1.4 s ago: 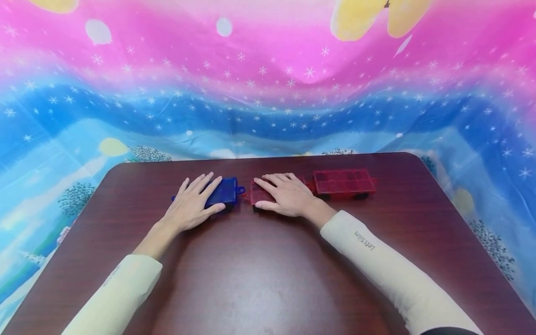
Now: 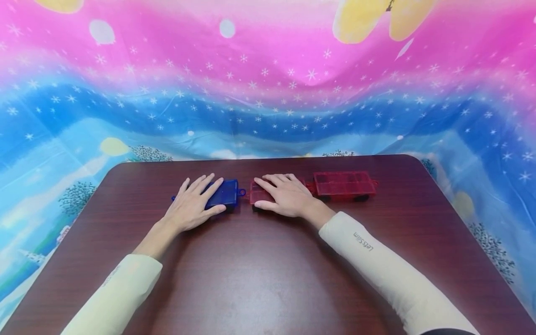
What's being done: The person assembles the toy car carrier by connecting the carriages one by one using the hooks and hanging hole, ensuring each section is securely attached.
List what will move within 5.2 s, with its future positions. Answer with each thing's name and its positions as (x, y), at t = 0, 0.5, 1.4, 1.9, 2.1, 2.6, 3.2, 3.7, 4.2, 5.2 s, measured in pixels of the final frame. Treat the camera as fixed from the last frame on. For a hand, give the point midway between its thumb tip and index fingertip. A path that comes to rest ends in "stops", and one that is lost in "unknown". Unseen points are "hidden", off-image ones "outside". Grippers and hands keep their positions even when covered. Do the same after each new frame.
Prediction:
left hand: (225, 193) (225, 194) (222, 195) (222, 195) (222, 195) (222, 191) (226, 188) (233, 187) (240, 188) (255, 189)
right hand: (257, 191) (257, 192) (253, 192) (252, 192) (252, 193) (256, 188) (274, 181) (293, 176) (309, 177) (328, 180)

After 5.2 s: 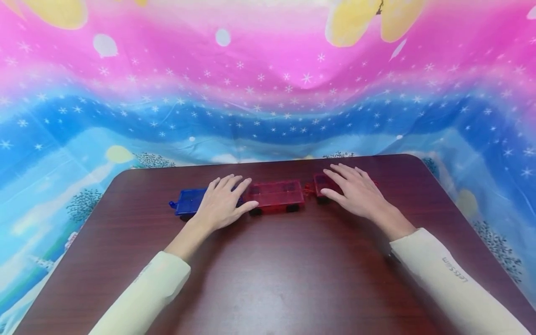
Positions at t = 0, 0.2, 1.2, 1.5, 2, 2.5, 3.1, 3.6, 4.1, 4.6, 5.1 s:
left hand: (255, 192) (260, 193) (282, 192) (287, 193) (294, 192) unknown

